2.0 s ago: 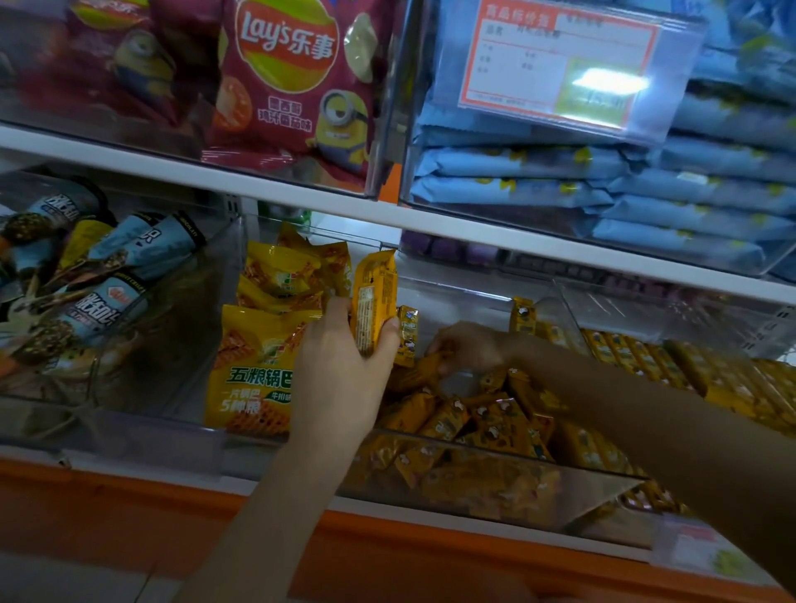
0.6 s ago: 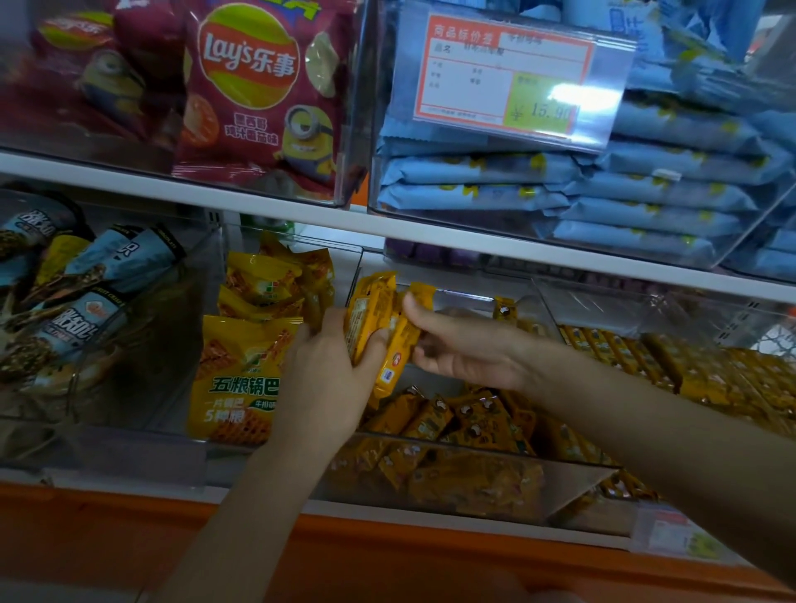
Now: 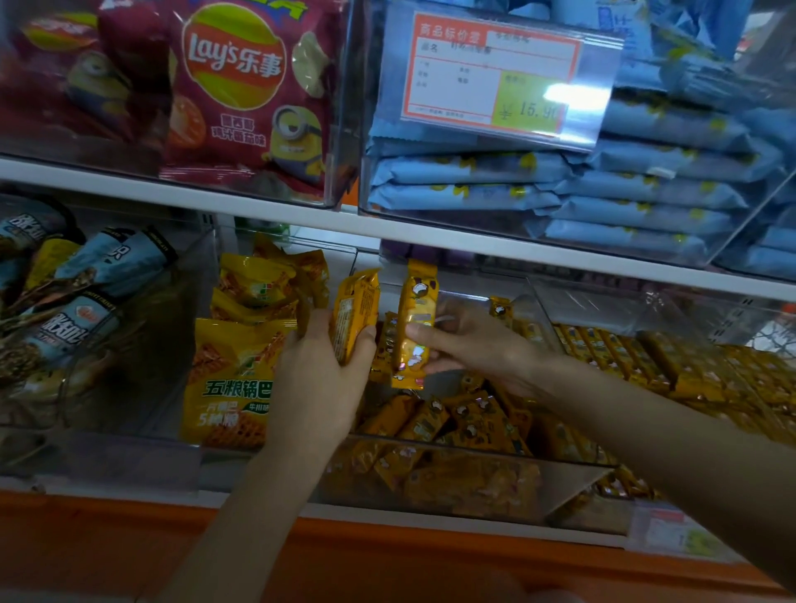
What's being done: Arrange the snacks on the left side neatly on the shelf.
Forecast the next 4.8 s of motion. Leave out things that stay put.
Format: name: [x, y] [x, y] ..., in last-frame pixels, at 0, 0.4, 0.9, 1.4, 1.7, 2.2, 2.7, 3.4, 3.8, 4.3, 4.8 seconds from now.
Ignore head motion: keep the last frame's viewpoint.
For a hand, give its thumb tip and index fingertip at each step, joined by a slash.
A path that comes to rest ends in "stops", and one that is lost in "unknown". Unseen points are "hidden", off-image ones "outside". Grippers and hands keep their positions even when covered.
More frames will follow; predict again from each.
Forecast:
yellow snack bar packet: [354, 315] [353, 316] [350, 315] [353, 314] [354, 313] [378, 331] [388, 337] [420, 344] [412, 349] [404, 347] [403, 341]
yellow snack bar packet: [414, 324] [427, 322] [439, 346] [405, 346] [404, 339] hidden hidden [384, 345] stops
left hand: [366, 320]/[345, 309] [366, 321]/[347, 314] [369, 322]/[348, 315] [370, 323]/[347, 315] [370, 318]/[345, 309] [371, 324]/[370, 323] [389, 346]/[380, 320] [348, 377]/[357, 382] stops
right hand: [403, 327]/[407, 332] [425, 322]/[420, 312] [427, 319]/[427, 322] [407, 352]/[412, 345] [405, 343]/[406, 347] [379, 332]/[360, 334] [389, 336]/[390, 338] [424, 341]/[415, 341] [419, 331]/[423, 327] [408, 335]/[416, 330] [400, 377]/[407, 330]

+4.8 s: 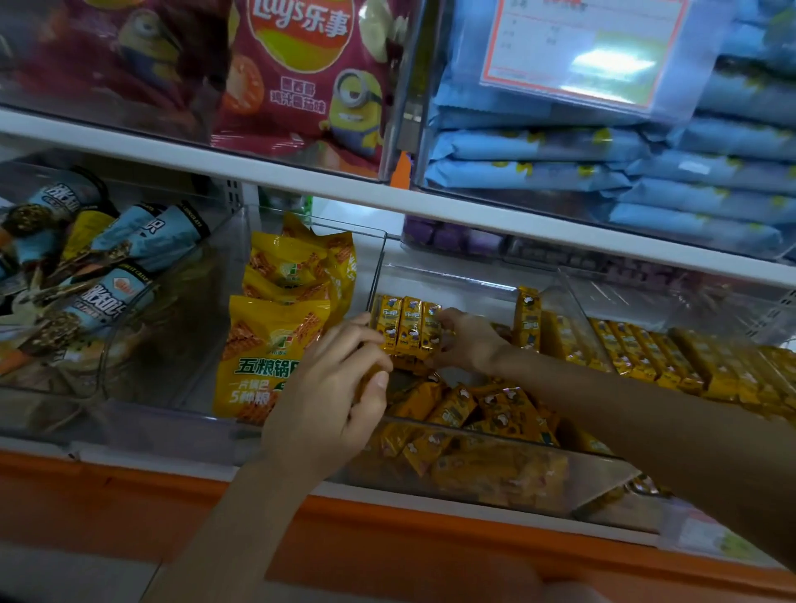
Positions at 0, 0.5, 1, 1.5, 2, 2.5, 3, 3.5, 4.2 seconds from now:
yellow snack bar packet: [439, 429] [437, 432] [470, 393] [451, 314] [404, 328] [448, 309] [486, 294] [461, 303] [464, 285]
yellow snack bar packet: [409, 418] [409, 418] [409, 418] [409, 418] [413, 400] [461, 343] [491, 357] [505, 339] [537, 314]
left hand: [381, 362]/[387, 372] [378, 364]/[389, 365] [422, 360]/[408, 339] [445, 318]/[426, 319] [405, 336]/[381, 333] [448, 319]/[429, 307] [472, 299]/[454, 289] [448, 302]/[426, 298] [452, 296]/[428, 281]
right hand: [424, 364]/[432, 317] [445, 408]/[437, 363] [472, 348]/[469, 351] [474, 299]/[462, 287] [422, 411]/[405, 389] [460, 301]/[444, 326] [466, 335]/[444, 337] [463, 348]/[460, 333] [499, 319]/[485, 321]

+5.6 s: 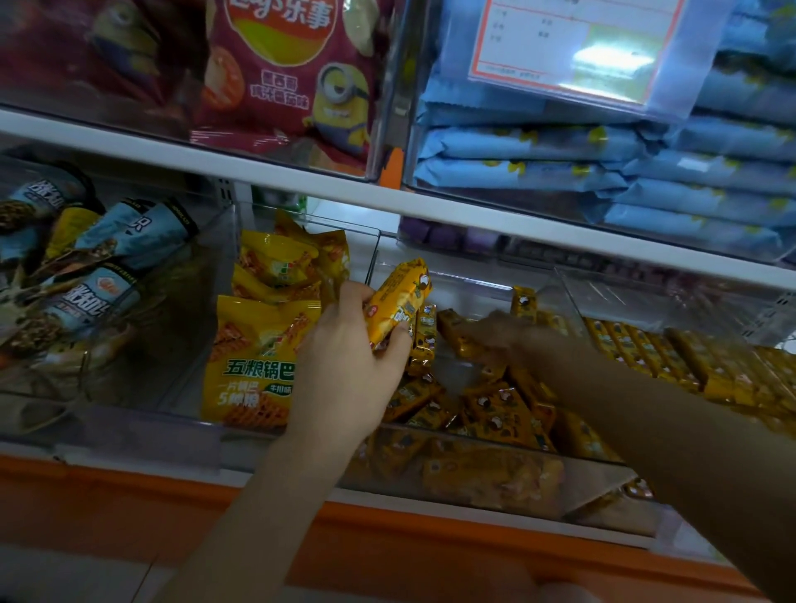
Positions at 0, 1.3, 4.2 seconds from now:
yellow snack bar packet: [463, 338] [453, 346] [456, 319]
right hand: [444, 331]/[453, 340] [489, 329]/[473, 295] [444, 298]/[444, 311]

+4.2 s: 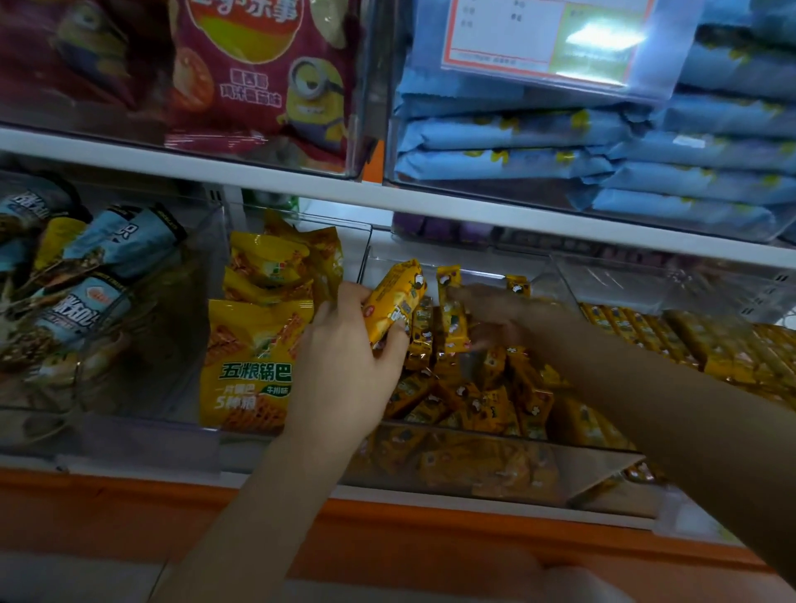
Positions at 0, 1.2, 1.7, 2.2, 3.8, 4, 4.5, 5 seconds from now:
yellow snack bar packet: [392, 303] [392, 302] [394, 302] [409, 306] [372, 313] [374, 312] [426, 339] [443, 285]
yellow snack bar packet: [451, 311] [442, 326] [449, 314] stops
yellow snack bar packet: hidden [460, 390] [460, 390] [465, 367] [396, 350] [392, 354] [402, 385] [412, 328]
yellow snack bar packet: hidden hidden hidden hidden [467, 390] [484, 361] [516, 322] [519, 360]
left hand: [399, 314]/[372, 288] [399, 314]/[371, 289] [401, 311]/[375, 283] [431, 321]/[386, 295] [407, 356]/[374, 309] [406, 348]/[375, 303] [433, 374]/[430, 301] [452, 288]/[360, 245]
right hand: [439, 290]/[440, 304] [443, 319]/[449, 329] [436, 341]/[448, 346] [478, 357]/[486, 337] [451, 379]/[450, 357] [464, 328]/[469, 305] [481, 310]/[468, 283] [473, 320]/[464, 317]

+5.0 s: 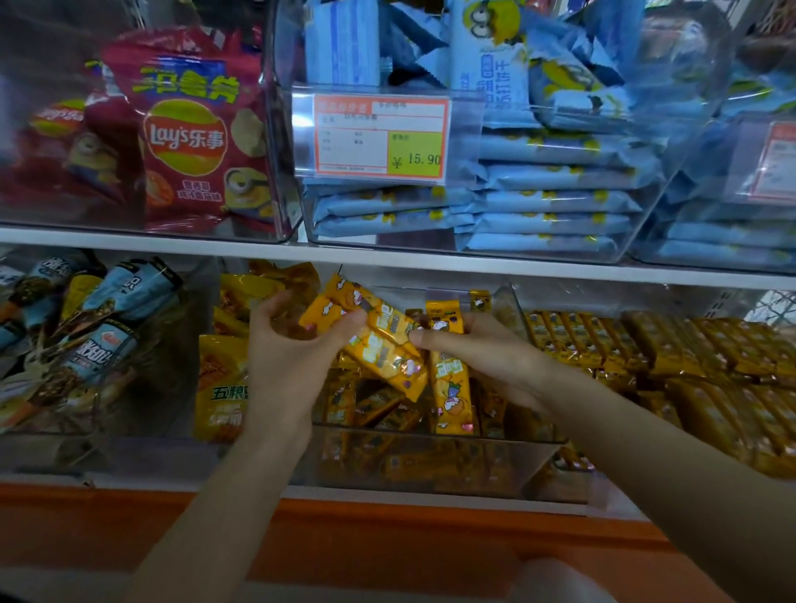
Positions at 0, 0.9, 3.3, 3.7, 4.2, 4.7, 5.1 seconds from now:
yellow snack bar packet: [373, 313] [359, 338] [248, 396] [251, 402] [264, 400] [236, 429] [251, 431]
yellow snack bar packet: [364, 348] [331, 360] [241, 404] [241, 418] [242, 406] [307, 427] [307, 448]
yellow snack bar packet: [449, 369] [414, 384] [367, 408] hidden hidden hidden hidden
left hand: [370, 317]/[310, 285] [359, 317]/[315, 299] [296, 367]/[280, 329] [293, 381]/[278, 345] [292, 360]/[278, 326] [231, 384]/[231, 357] [244, 390]/[238, 356]
right hand: [407, 339]/[404, 336] [378, 370]/[373, 363] [367, 396]/[353, 394] [380, 418]/[381, 428] [305, 348]/[295, 349] [331, 397]/[348, 389] [365, 390]/[359, 377]

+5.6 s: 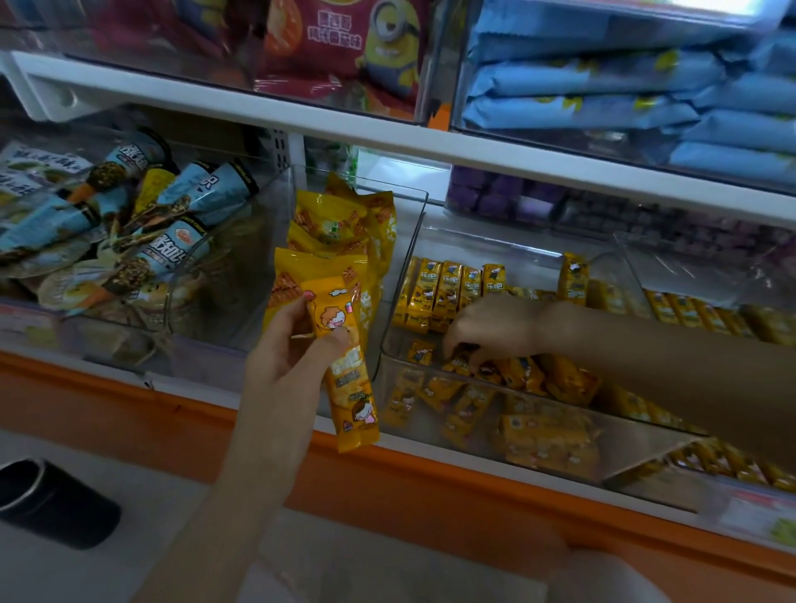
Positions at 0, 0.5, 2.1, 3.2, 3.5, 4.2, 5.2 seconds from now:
yellow snack bar packet: [345, 362] [344, 360] [349, 365] [360, 362] [364, 340] [466, 311] [434, 374]
yellow snack bar packet: [448, 378] [444, 305] [410, 364] stops
yellow snack bar packet: [470, 410] [470, 410] [451, 372] [432, 387] stops
left hand: [344, 323]/[340, 290] [340, 311]/[339, 280] [349, 323]/[346, 289] [363, 325]/[360, 285] [362, 304]/[355, 263] [419, 373]/[425, 346] [406, 378]/[423, 348]
right hand: [461, 364]/[433, 349] [440, 310]/[460, 297] [459, 367]/[448, 333] [435, 375]/[441, 379] [441, 318]/[434, 321] [459, 303]/[475, 274] [438, 370]/[432, 329]

